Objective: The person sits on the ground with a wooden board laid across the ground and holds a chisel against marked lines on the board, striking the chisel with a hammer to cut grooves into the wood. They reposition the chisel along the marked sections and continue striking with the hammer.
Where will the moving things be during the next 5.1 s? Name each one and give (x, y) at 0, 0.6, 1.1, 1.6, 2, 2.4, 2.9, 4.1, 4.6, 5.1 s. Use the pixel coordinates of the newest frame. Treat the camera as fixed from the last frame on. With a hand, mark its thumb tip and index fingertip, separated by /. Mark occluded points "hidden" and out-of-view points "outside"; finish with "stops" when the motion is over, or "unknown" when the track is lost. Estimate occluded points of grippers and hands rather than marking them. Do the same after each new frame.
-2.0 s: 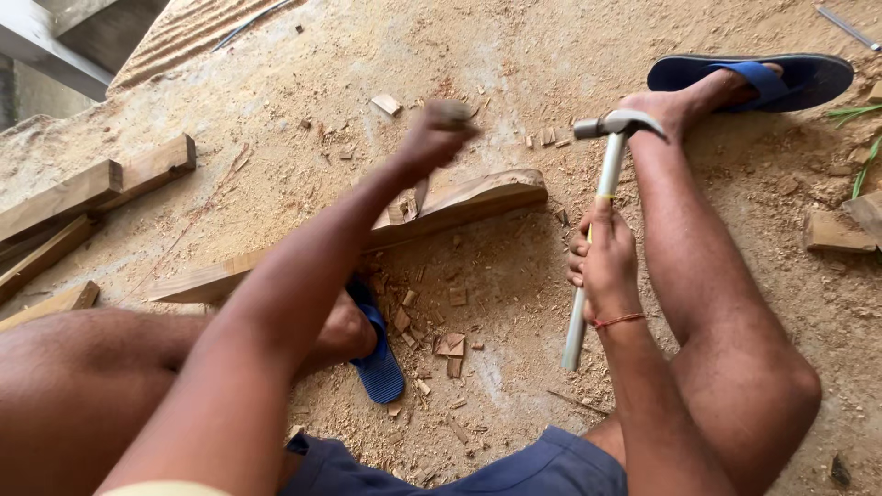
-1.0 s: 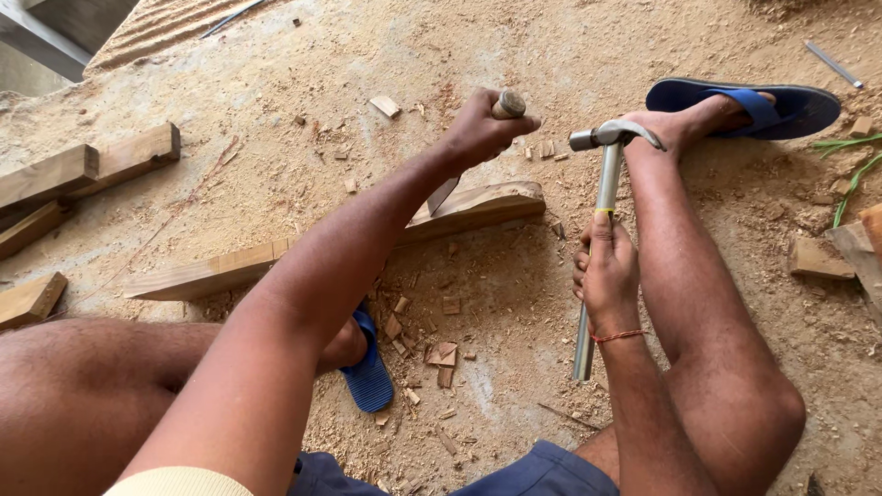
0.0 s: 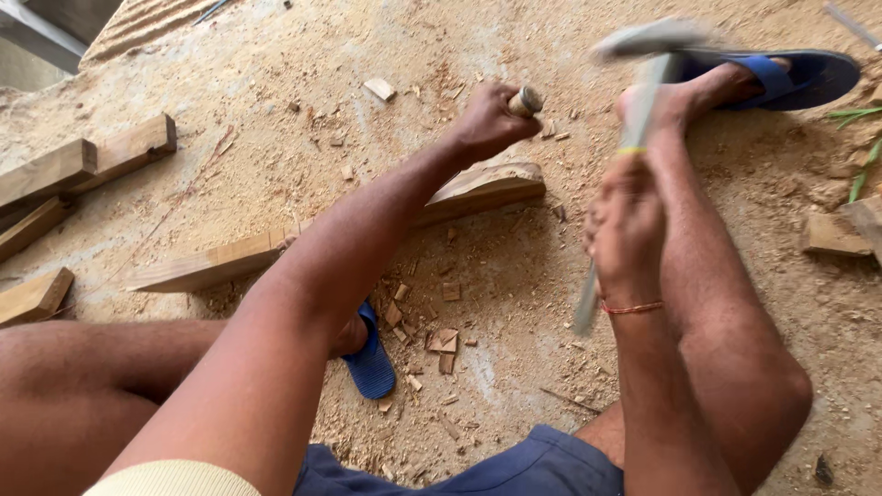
steel claw hammer: (633, 145) (646, 159) (575, 162) (647, 149) (648, 171) (600, 149) (632, 167) (567, 179) (664, 145) (567, 178)
wooden-handled chisel: (520, 106) (498, 95) (503, 102) (493, 108) (499, 100) (493, 108) (475, 104) (507, 124) stops
left hand: (538, 122)/(536, 120) (521, 113)/(510, 118) (521, 122)/(511, 123) (511, 127)/(505, 126) (519, 119)/(510, 121) (513, 126)/(505, 128) (504, 119)/(490, 125) (518, 144)/(519, 139) (520, 152)/(515, 147) (515, 152)/(516, 144)
right hand: (630, 162)/(597, 188) (631, 183)/(603, 205) (568, 177)/(557, 203) (652, 173)/(609, 190) (641, 190)/(613, 215) (592, 173)/(570, 197) (618, 190)/(591, 203) (564, 185)/(553, 215) (643, 174)/(607, 192) (605, 176)/(586, 194)

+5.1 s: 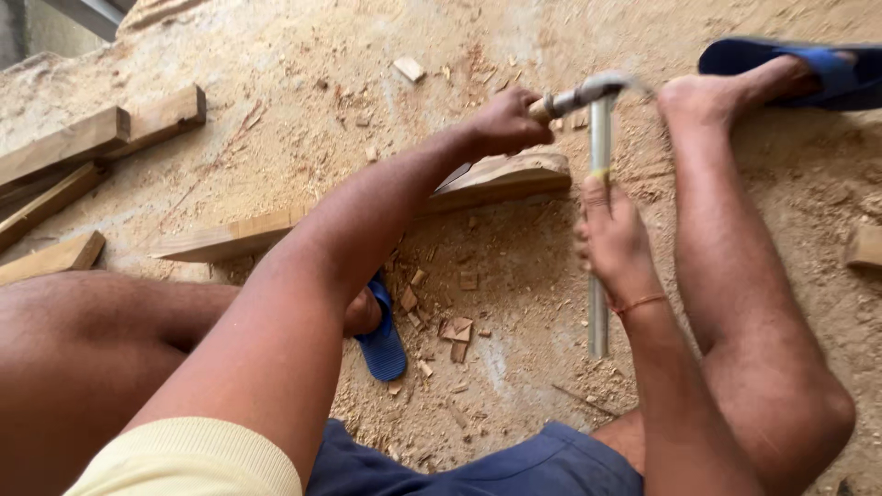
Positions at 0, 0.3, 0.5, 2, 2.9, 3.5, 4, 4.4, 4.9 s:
steel claw hammer: (601, 169) (598, 174) (680, 167) (618, 184) (588, 182) (698, 145) (610, 157) (586, 156) (593, 159)
wooden-handled chisel: (539, 110) (536, 112) (538, 110) (492, 78) (476, 89) (505, 93) (528, 99) (536, 101) (530, 114)
left hand: (547, 139)/(547, 131) (544, 140)/(543, 135) (547, 136)/(541, 135) (525, 91)/(507, 104) (512, 97)/(498, 111) (530, 112)/(521, 111) (542, 119)/(539, 116) (548, 120)/(546, 120) (543, 140)/(534, 135)
right hand: (642, 169)/(620, 187) (636, 172)/(612, 181) (648, 172)/(615, 195) (614, 192)/(595, 222) (589, 208)/(568, 217) (671, 179)/(625, 179) (648, 161)/(601, 180) (625, 166)/(594, 173) (581, 185)/(566, 217)

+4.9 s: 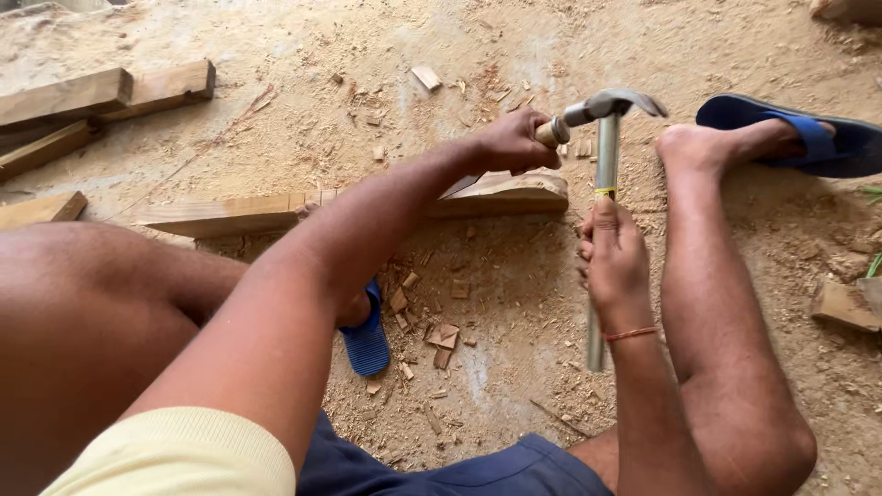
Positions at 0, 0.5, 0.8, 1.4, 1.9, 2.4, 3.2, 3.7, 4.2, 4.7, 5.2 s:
steel claw hammer: (606, 187) (606, 192) (761, 205) (749, 166) (656, 196) (621, 199) (627, 212) (617, 212) (611, 210) (608, 210) (622, 204)
wooden-handled chisel: (547, 135) (554, 132) (555, 133) (550, 132) (552, 138) (543, 138) (497, 82) (488, 82) (493, 78) (503, 85) (525, 88)
left hand: (556, 162)/(549, 157) (562, 156)/(554, 155) (562, 155)/(554, 156) (556, 158)/(553, 153) (552, 163)/(549, 159) (546, 163)/(545, 158) (534, 97)/(515, 107) (526, 95)/(506, 108) (534, 91)/(512, 104) (543, 97)/(517, 116) (560, 102)/(538, 113)
right hand: (593, 211)/(572, 240) (616, 207)/(596, 227) (704, 213)/(663, 217) (753, 199)/(688, 209) (655, 201)/(621, 217) (616, 215)/(592, 244) (627, 220)/(603, 247) (616, 221)/(593, 248) (613, 220)/(587, 237) (612, 219)/(582, 238) (622, 217)/(595, 236)

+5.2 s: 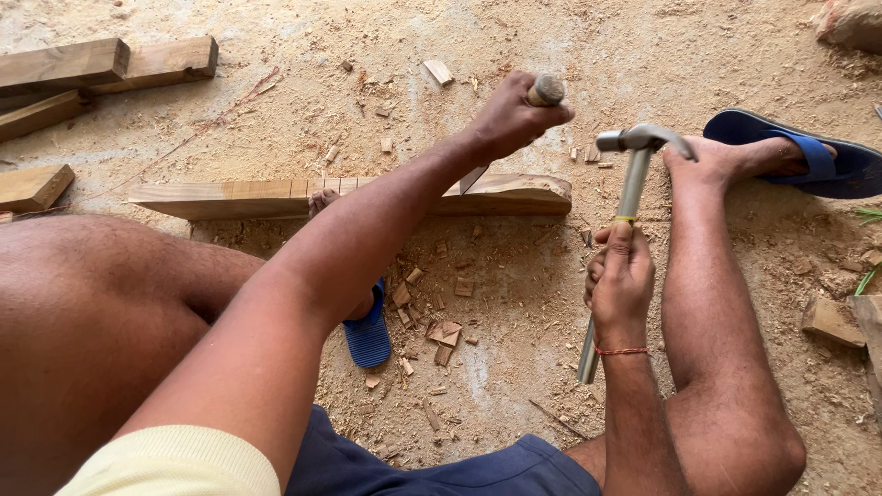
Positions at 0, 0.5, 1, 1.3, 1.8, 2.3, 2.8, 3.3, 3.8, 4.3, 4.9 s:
steel claw hammer: (627, 214) (650, 180) (657, 202) (641, 212) (634, 167) (728, 173) (655, 173) (643, 190) (736, 196) (668, 211) (663, 192)
wooden-handled chisel: (539, 95) (565, 108) (540, 81) (541, 97) (541, 92) (567, 109) (576, 117) (576, 120) (572, 124) (531, 55) (555, 101)
left hand: (572, 111)/(549, 120) (580, 127)/(572, 127) (564, 97)/(546, 103) (566, 114)/(548, 123) (564, 113)/(549, 117) (577, 129)/(571, 129) (581, 139)/(577, 142) (579, 141)/(582, 137) (577, 143)/(578, 144) (546, 76)/(537, 83) (569, 123)/(559, 125)
right hand: (626, 227)/(598, 242) (637, 200)/(611, 217) (652, 222)/(622, 231) (636, 224)/(612, 240) (633, 180)/(612, 194) (704, 187)/(658, 202) (654, 187)/(623, 209) (681, 191)/(636, 205) (714, 190)/(661, 203) (662, 217)/(633, 244) (651, 204)/(617, 224)

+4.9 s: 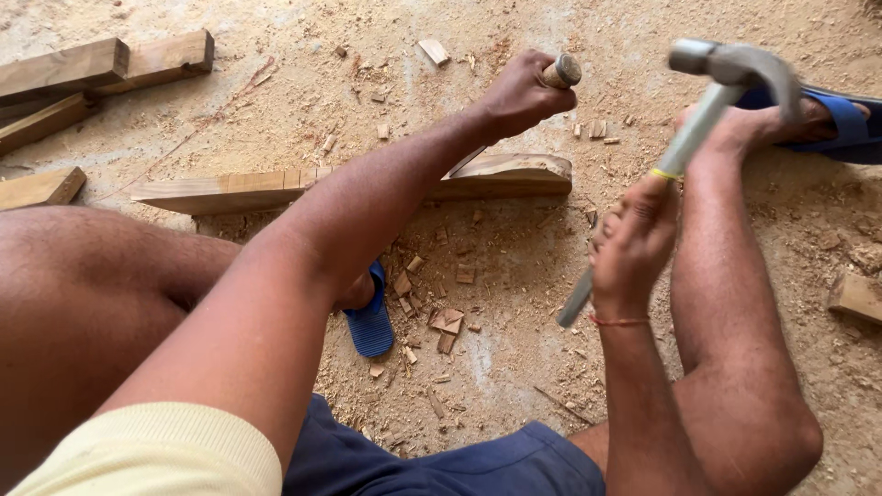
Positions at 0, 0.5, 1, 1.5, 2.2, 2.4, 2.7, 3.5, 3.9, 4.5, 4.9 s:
steel claw hammer: (668, 168) (647, 147) (617, 156) (700, 158) (688, 192) (703, 180) (674, 184) (651, 171) (655, 169) (653, 147) (701, 151)
wooden-handled chisel: (555, 76) (550, 76) (556, 77) (560, 87) (500, 43) (505, 36) (532, 74) (509, 67) (535, 78) (541, 85) (532, 81)
left hand: (571, 99)/(560, 101) (567, 95)/(558, 97) (568, 103)/(563, 104) (567, 109)/(564, 107) (507, 40)/(498, 61) (536, 52)/(521, 57) (558, 91)/(536, 99) (535, 83)/(519, 90) (556, 98)/(541, 100) (556, 104)/(545, 103) (549, 99)/(538, 99)
right hand: (654, 182)/(620, 204) (632, 162)/(606, 183) (615, 165)/(594, 189) (684, 158)/(644, 180) (682, 197)/(647, 221) (699, 191)/(658, 213) (665, 200)/(633, 221) (643, 185)/(614, 209) (638, 187)/(607, 206) (638, 163)/(607, 187) (690, 171)/(650, 191)

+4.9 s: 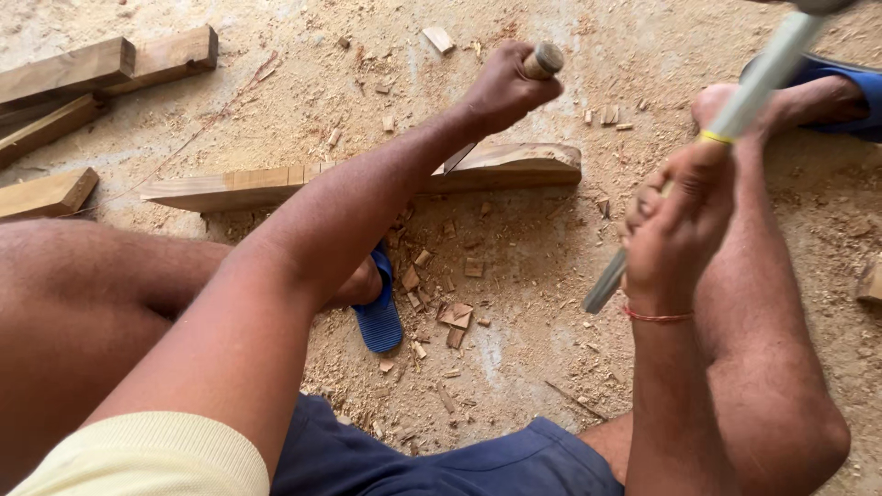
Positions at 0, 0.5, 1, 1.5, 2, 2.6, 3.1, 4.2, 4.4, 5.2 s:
steel claw hammer: (718, 135) (697, 157) (657, 141) (606, 148) (707, 156) (698, 160) (676, 148) (626, 170) (654, 161) (611, 140)
wooden-handled chisel: (537, 66) (524, 59) (522, 70) (538, 77) (547, 81) (552, 88) (549, 91) (530, 59) (537, 69) (541, 76)
left hand: (556, 84)/(544, 85) (549, 76)/(534, 80) (546, 90)/(533, 94) (555, 101)/(546, 96) (560, 104)/(553, 103) (562, 112)/(555, 110) (558, 114)/(559, 110) (556, 76)/(541, 78) (557, 89)/(545, 91) (554, 96)/(548, 95)
right hand: (705, 157)/(663, 179) (690, 176)/(657, 198) (628, 163)/(594, 176) (599, 169)/(586, 183) (665, 158)/(626, 177) (666, 159)/(627, 178) (658, 163)/(619, 184) (623, 184)/(600, 211) (640, 181)/(609, 200) (610, 156)/(582, 184)

